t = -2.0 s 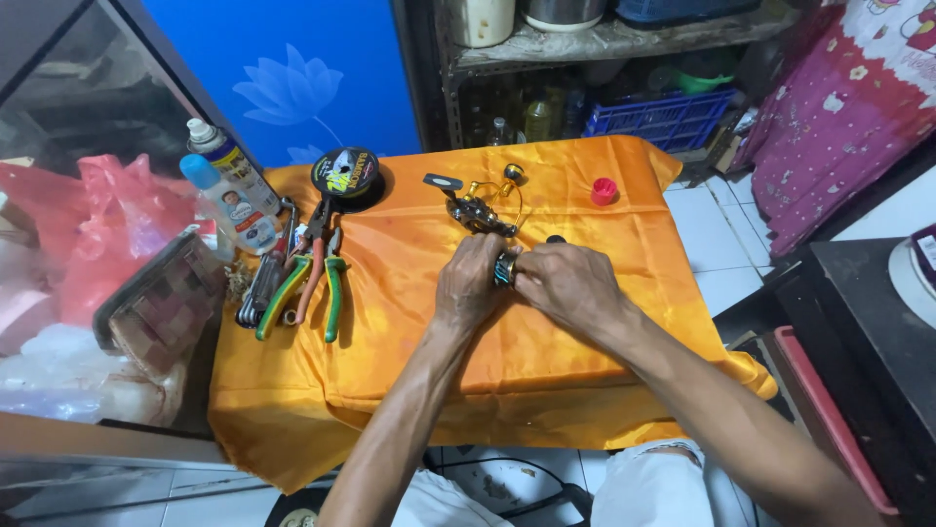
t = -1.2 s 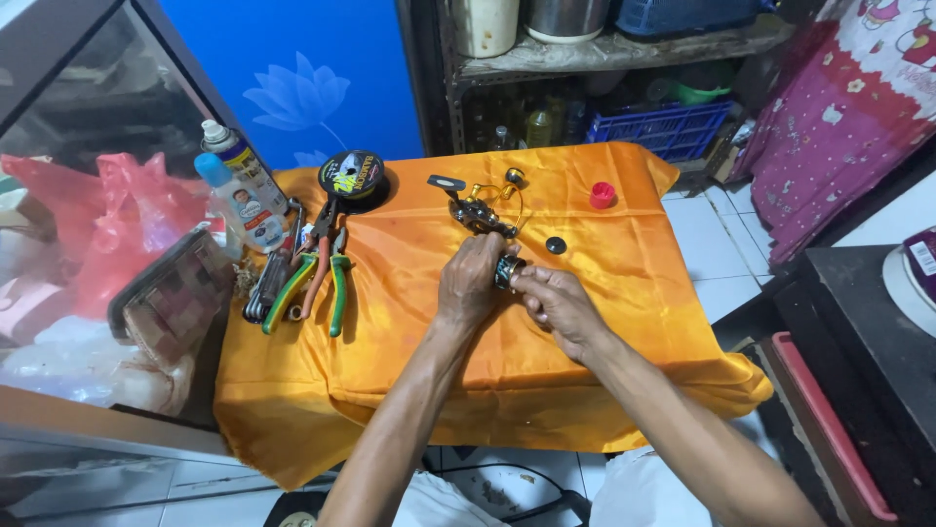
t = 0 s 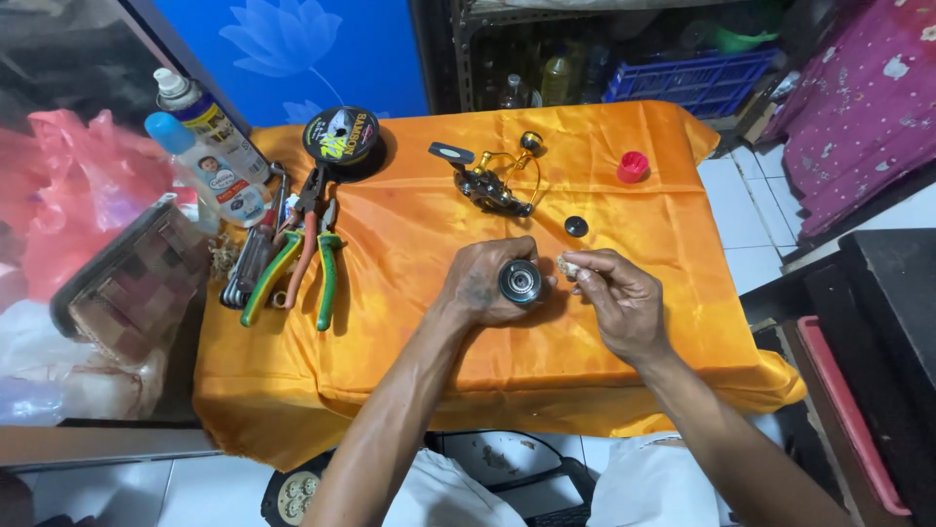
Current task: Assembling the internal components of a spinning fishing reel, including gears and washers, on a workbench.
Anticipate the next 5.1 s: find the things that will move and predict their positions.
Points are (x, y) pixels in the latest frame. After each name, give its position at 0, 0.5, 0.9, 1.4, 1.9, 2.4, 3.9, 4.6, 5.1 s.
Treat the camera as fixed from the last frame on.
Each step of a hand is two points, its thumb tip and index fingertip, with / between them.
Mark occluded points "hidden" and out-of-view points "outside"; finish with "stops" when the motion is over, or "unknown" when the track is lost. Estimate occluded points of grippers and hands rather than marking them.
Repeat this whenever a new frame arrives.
small wad of tissue: (567, 268) (576, 261) (574, 266) (572, 273) (571, 282) (570, 291) hidden hidden (542, 280)
left hand: (546, 294)/(527, 276) (550, 301)/(528, 278) (556, 298)/(530, 276) (559, 301)/(530, 276) (555, 303)/(528, 279) (551, 302)/(532, 278) (544, 287)/(528, 270) (541, 286)/(522, 257) (549, 295)/(514, 260)
right hand: (579, 272)/(570, 258) (574, 272)/(572, 246) (583, 267)/(586, 254) (562, 278)/(548, 257) (565, 271)/(546, 261) (571, 303)/(569, 293) (540, 287)/(548, 286) (540, 284)/(561, 239) (544, 282)/(548, 257)

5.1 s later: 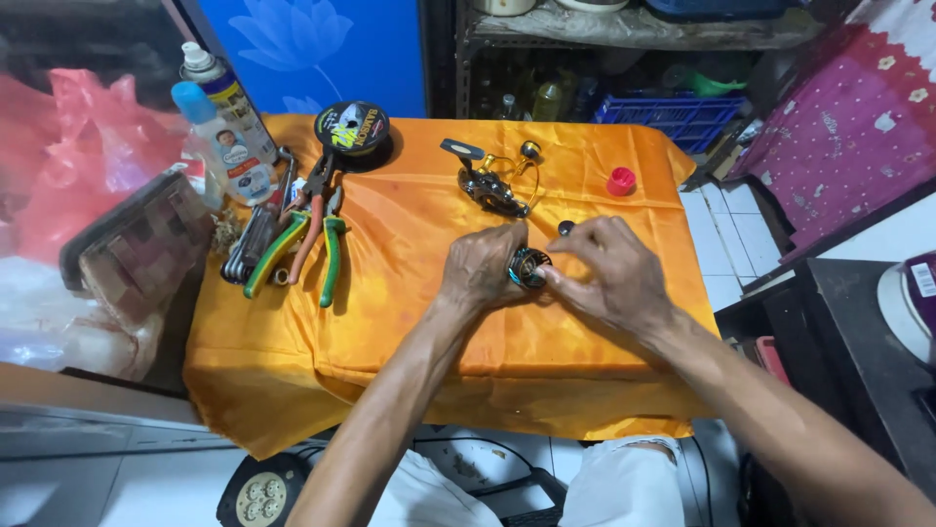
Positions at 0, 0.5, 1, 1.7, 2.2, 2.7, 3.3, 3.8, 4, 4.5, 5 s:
black and teal reel spool: (528, 268) (525, 260) (527, 260) (529, 261) (538, 270) (534, 270) (526, 255) (506, 246) stops
left hand: (545, 289)/(514, 253) (545, 275)/(514, 244) (531, 241)/(518, 239) (537, 281)/(533, 235) (544, 282)/(537, 253) (540, 256)/(527, 253) (537, 236)/(521, 250) (529, 237)/(511, 240) (525, 223)/(507, 234) (526, 220)/(509, 235) (521, 216)/(507, 231)
right hand: (543, 273)/(548, 250) (549, 289)/(533, 268) (549, 311)/(528, 265) (542, 291)/(531, 267) (575, 282)/(553, 274) (543, 294)/(534, 270) (535, 276)/(523, 256) (526, 261)/(516, 250) (519, 257)/(510, 249) (510, 257)/(509, 248) (505, 246)/(506, 246)

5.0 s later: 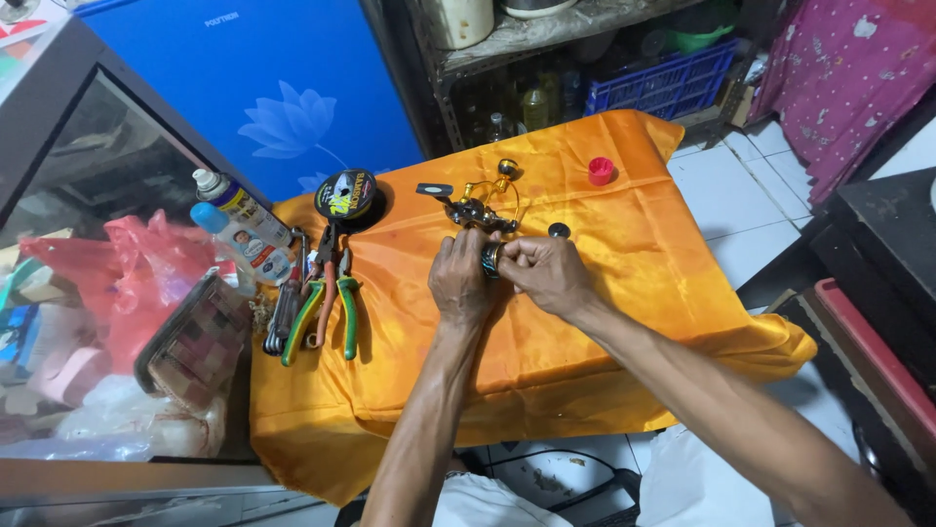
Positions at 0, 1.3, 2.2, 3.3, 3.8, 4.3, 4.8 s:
black and teal reel spool: (493, 259) (496, 273) (492, 282) (495, 279) (480, 265) (478, 266) (489, 268)
left hand: (499, 236)/(490, 252) (528, 282)/(498, 268) (530, 274)/(516, 254) (523, 264)/(528, 253) (508, 246)/(510, 245) (512, 254)/(490, 267) (515, 257)/(499, 264)
right hand: (496, 265)/(498, 265) (512, 270)/(512, 267) (549, 252)/(542, 249) (537, 268)/(528, 255) (546, 269)/(535, 253) (541, 270)/(534, 257) (538, 273)/(529, 260)

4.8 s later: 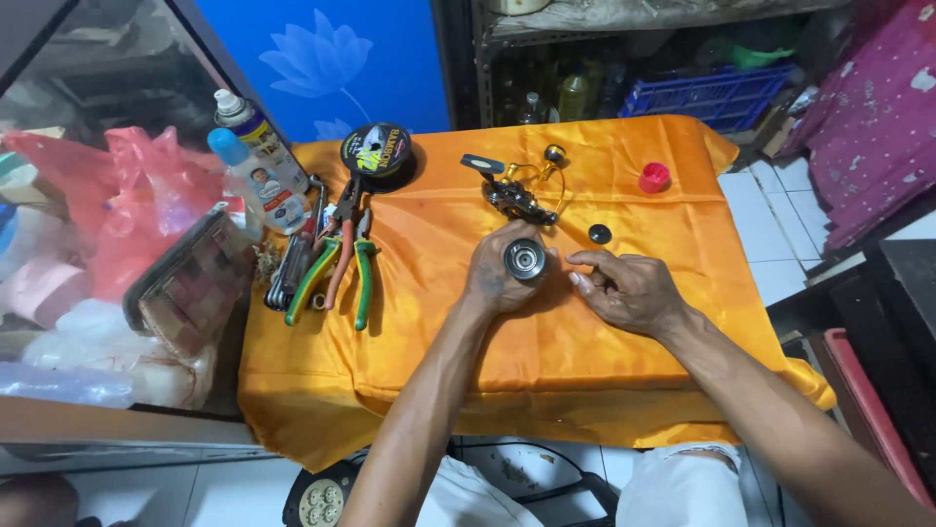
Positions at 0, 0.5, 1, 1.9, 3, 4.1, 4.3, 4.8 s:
black and teal reel spool: (525, 259) (527, 259) (525, 267) (533, 274) (538, 289) (552, 287) (555, 284) (557, 280)
small wad of tissue: hidden hidden hidden hidden (570, 281) (568, 261) (568, 257) (590, 268)
left hand: (556, 253)/(536, 257) (557, 254)/(536, 259) (557, 255)/(536, 260) (565, 275)/(541, 268) (566, 286)/(554, 273) (577, 309)/(574, 209) (575, 305)/(574, 201) (578, 297)/(569, 200)
right hand: (576, 274)/(571, 259) (575, 273)/(569, 260) (576, 274)/(568, 261) (578, 274)/(570, 261) (582, 276)/(580, 264) (573, 275)/(563, 269) (580, 259)/(572, 252) (594, 276)/(594, 266)

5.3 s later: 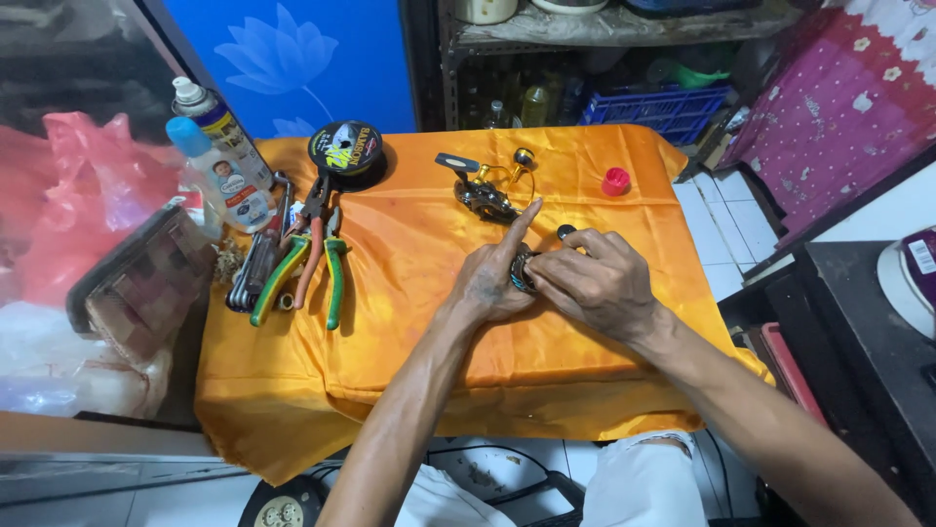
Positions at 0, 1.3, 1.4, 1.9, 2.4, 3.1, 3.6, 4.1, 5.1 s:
small wad of tissue: hidden hidden hidden hidden hidden (543, 269) (564, 265) hidden hidden
left hand: (544, 293)/(537, 202) (530, 284)/(544, 215) (530, 283)/(542, 216) (532, 280)/(541, 210) (537, 284)/(542, 211) (551, 266)/(532, 203) (552, 267)/(534, 200) (532, 280)/(543, 216) (535, 281)/(543, 214)
right hand: (533, 273)/(533, 265) (548, 287)/(539, 269) (548, 290)/(540, 271) (555, 296)/(537, 267) (562, 291)/(552, 272) (553, 270)/(545, 269) (570, 264)/(568, 243) (560, 280)/(552, 272) (567, 288)/(572, 282)

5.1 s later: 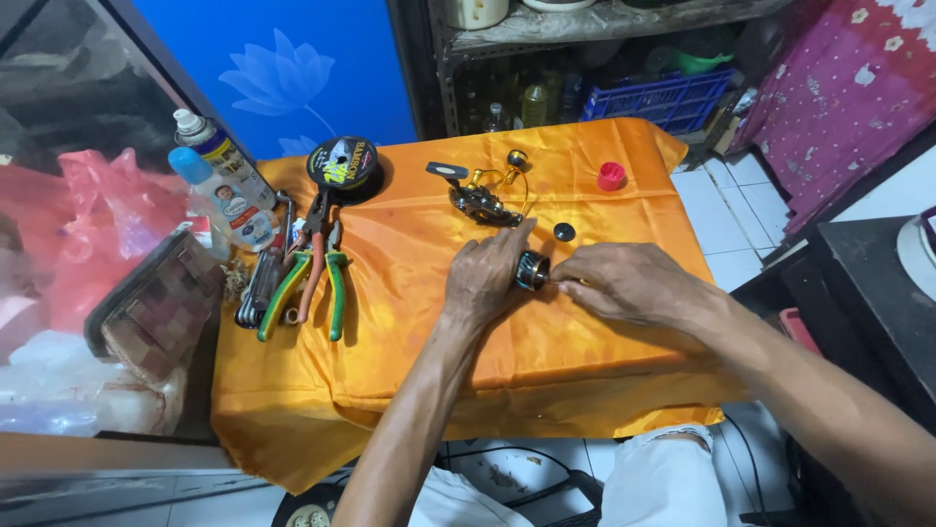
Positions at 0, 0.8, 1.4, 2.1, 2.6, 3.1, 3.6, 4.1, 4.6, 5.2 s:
black and teal reel spool: (531, 271) (530, 268) (552, 257) (528, 253) (524, 257) (525, 264) (512, 252) (519, 258) (518, 245) (521, 256)
small wad of tissue: hidden hidden hidden (565, 243) (555, 245) (545, 247) (524, 251) hidden hidden hidden
left hand: (532, 282)/(532, 216) (541, 270)/(540, 221) (541, 276)/(549, 225) (505, 244)/(524, 226) (503, 245)/(525, 229) (506, 254)/(520, 238) (509, 248)/(520, 233) (515, 252)/(518, 234) (504, 246)/(512, 229) (510, 252)/(512, 234)
right hand: (561, 288)/(565, 282) (544, 271)/(542, 254) (565, 254)/(546, 241) (568, 248)/(560, 228) (595, 303)/(582, 297) (549, 253)/(538, 237) (531, 286)/(519, 271) (531, 247)/(522, 235) (523, 273)/(512, 266) (533, 240)/(522, 227)

